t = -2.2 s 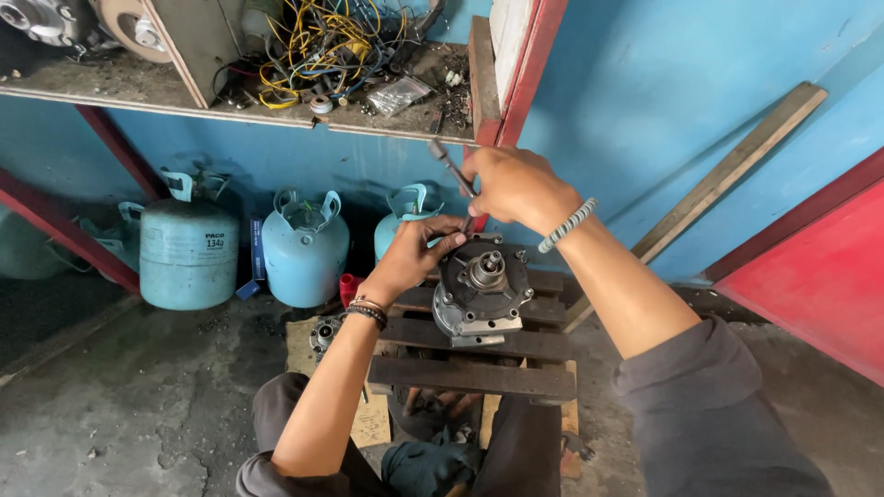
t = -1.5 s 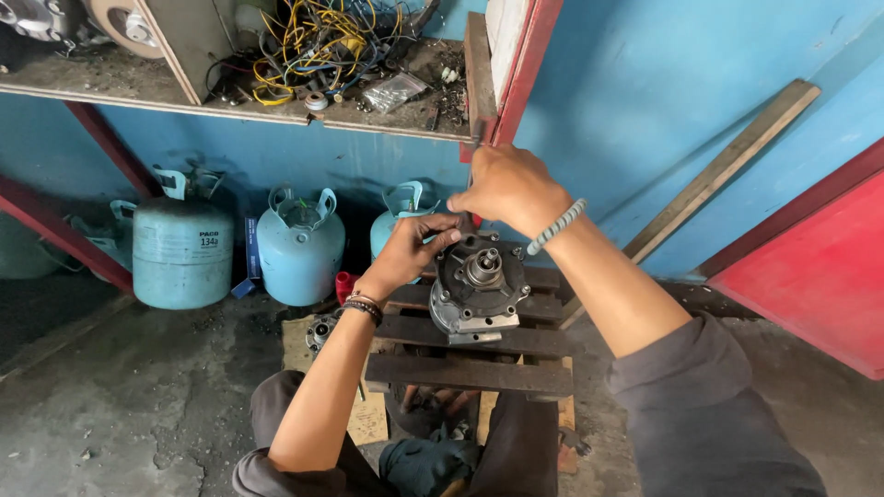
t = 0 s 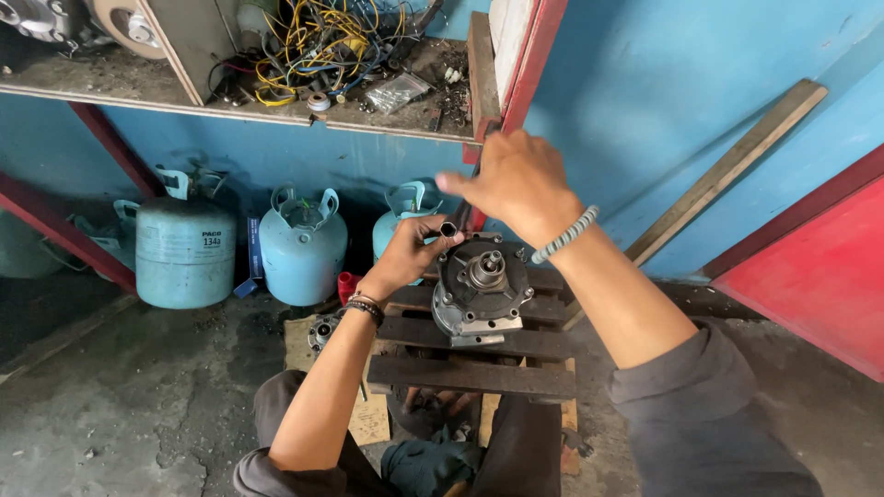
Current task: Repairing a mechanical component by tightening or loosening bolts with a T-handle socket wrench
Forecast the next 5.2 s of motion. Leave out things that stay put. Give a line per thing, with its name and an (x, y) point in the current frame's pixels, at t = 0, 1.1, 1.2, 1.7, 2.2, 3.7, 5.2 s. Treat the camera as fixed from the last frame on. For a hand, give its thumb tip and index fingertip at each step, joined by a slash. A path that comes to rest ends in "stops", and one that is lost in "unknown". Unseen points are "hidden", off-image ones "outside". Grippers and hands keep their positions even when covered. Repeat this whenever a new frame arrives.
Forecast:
three-way metal socket wrench: (466, 204) (464, 201) (465, 207) (471, 180) (463, 205) (460, 195) (469, 180)
right hand: (440, 153)/(499, 178) (473, 212)/(457, 197) (481, 213)/(461, 208) (447, 199)/(489, 197) (485, 197)/(458, 201) (471, 217)/(461, 199) (457, 206)/(483, 190)

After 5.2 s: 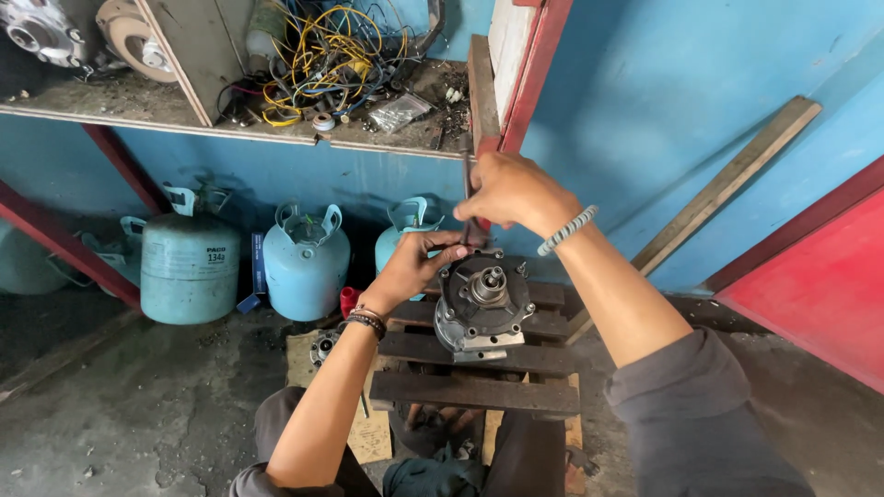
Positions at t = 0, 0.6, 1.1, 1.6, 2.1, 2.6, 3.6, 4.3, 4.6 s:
three-way metal socket wrench: (470, 193) (471, 213) (459, 212) (465, 209) (464, 215) (461, 187) (458, 204) (472, 195) (460, 209)
right hand: (457, 219)/(483, 203) (448, 164)/(489, 178) (474, 222)/(458, 215) (440, 194)/(492, 197) (485, 208)/(459, 213) (470, 219)/(482, 206) (475, 223)/(465, 205) (455, 210)/(487, 205) (482, 208)/(450, 195)

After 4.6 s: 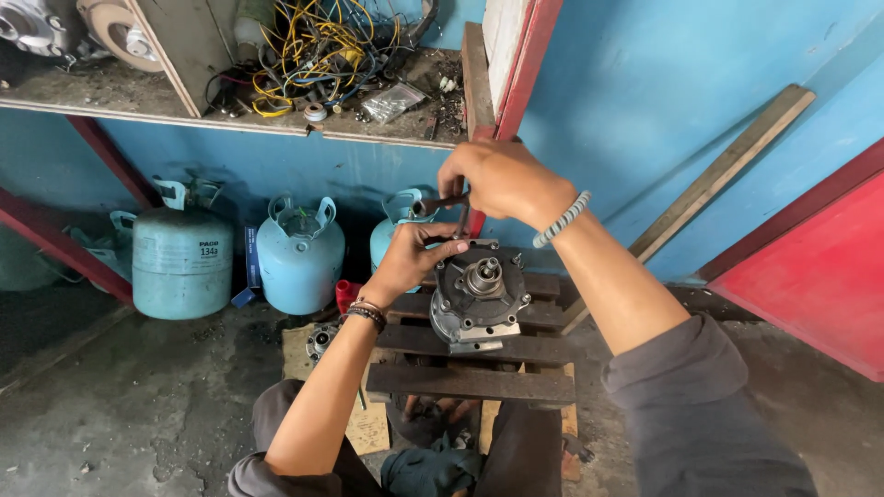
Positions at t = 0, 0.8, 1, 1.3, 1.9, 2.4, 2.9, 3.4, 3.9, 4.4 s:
three-way metal socket wrench: (456, 200) (463, 181) (458, 195) (461, 212) (461, 188) (466, 217) (458, 193) (469, 211) (469, 184) (465, 211)
right hand: (479, 199)/(446, 186) (442, 212)/(475, 223) (478, 212)/(464, 196) (482, 200)/(456, 213) (474, 214)/(473, 190) (476, 184)/(444, 188) (478, 212)/(463, 195) (483, 201)/(466, 213) (468, 213)/(478, 196) (477, 206)/(459, 202)

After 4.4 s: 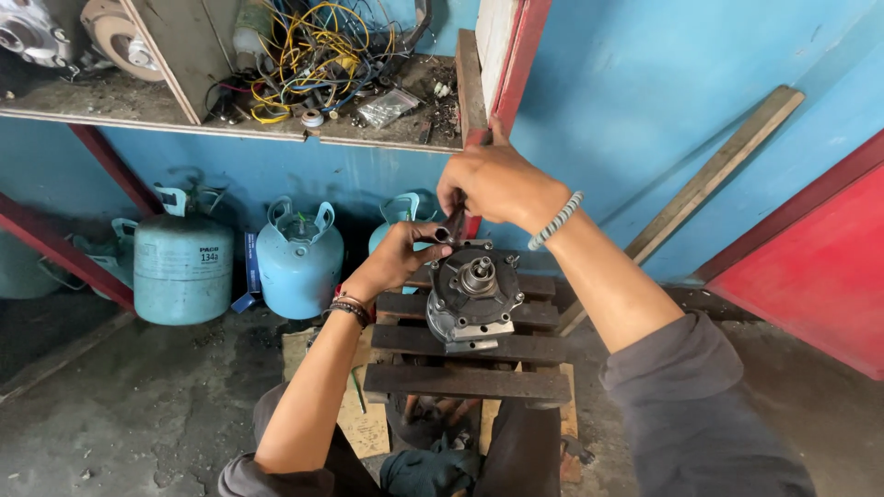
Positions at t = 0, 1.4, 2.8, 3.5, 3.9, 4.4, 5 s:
three-way metal socket wrench: (457, 214) (595, 240) (544, 318) (549, 319) (579, 256) (508, 200) (494, 198)
small steel bolt: hidden (383, 237) (391, 267) stops
left hand: (449, 255)/(455, 244) (392, 240)/(390, 235) (385, 275)/(386, 273) (376, 275)/(372, 280) (409, 262)/(399, 255) (474, 243)/(484, 231) (492, 248)/(500, 240)
right hand: (469, 209)/(451, 206) (580, 236)/(594, 228) (548, 319)/(555, 313) (554, 316)/(558, 312) (573, 253)/(582, 238) (515, 219)/(508, 202) (502, 219)/(500, 216)

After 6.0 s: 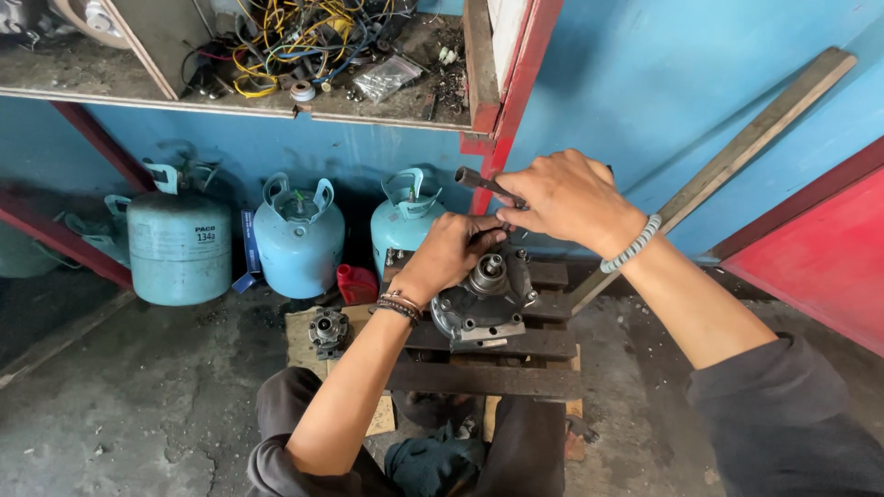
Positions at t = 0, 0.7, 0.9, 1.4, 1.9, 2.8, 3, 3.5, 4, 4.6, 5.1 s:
three-way metal socket wrench: (500, 192) (498, 206) (501, 203) (511, 196) (509, 205) (520, 200) (520, 195) (508, 189) (507, 212) (507, 206) (517, 199)
left hand: (498, 237)/(502, 243) (501, 241)/(508, 233) (503, 239)/(512, 227) (500, 240)/(512, 227) (503, 241)/(508, 227) (500, 240)/(508, 231) (499, 240)/(507, 231) (500, 241)/(510, 228) (500, 243)/(487, 253) (501, 240)/(502, 241) (499, 241)/(504, 234)
right hand: (511, 215)/(530, 207) (500, 185)/(498, 174) (490, 165)/(559, 181) (517, 186)/(550, 198) (494, 198)/(537, 194) (541, 200)/(519, 203) (519, 163)/(523, 164) (522, 205)/(501, 183) (488, 171)/(541, 162) (524, 195)/(504, 209) (485, 180)/(543, 185)

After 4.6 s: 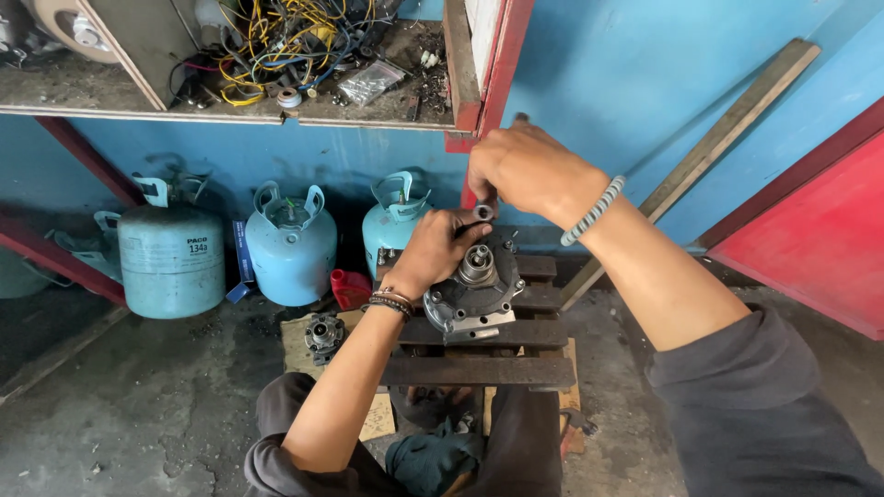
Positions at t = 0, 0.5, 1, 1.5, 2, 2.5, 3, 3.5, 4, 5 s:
three-way metal socket wrench: (490, 197) (499, 190) (496, 197) (495, 176) (491, 195) (501, 195) (489, 200) (490, 203) (484, 188) (500, 191)
left hand: (486, 232)/(487, 233) (485, 233)/(489, 226) (483, 234)/(487, 232) (487, 234)/(491, 229) (484, 233)/(488, 231) (486, 233)/(489, 224) (486, 233)/(485, 234) (486, 235)/(474, 247) (488, 231)/(491, 228) (458, 199)/(472, 163)
right hand: (506, 187)/(487, 201) (468, 174)/(524, 176) (517, 189)/(495, 204) (492, 207)/(514, 193) (512, 192)/(493, 191) (485, 175)/(524, 187) (507, 200)/(485, 201) (477, 182)/(528, 174) (504, 198)/(478, 191) (484, 224)/(481, 216)

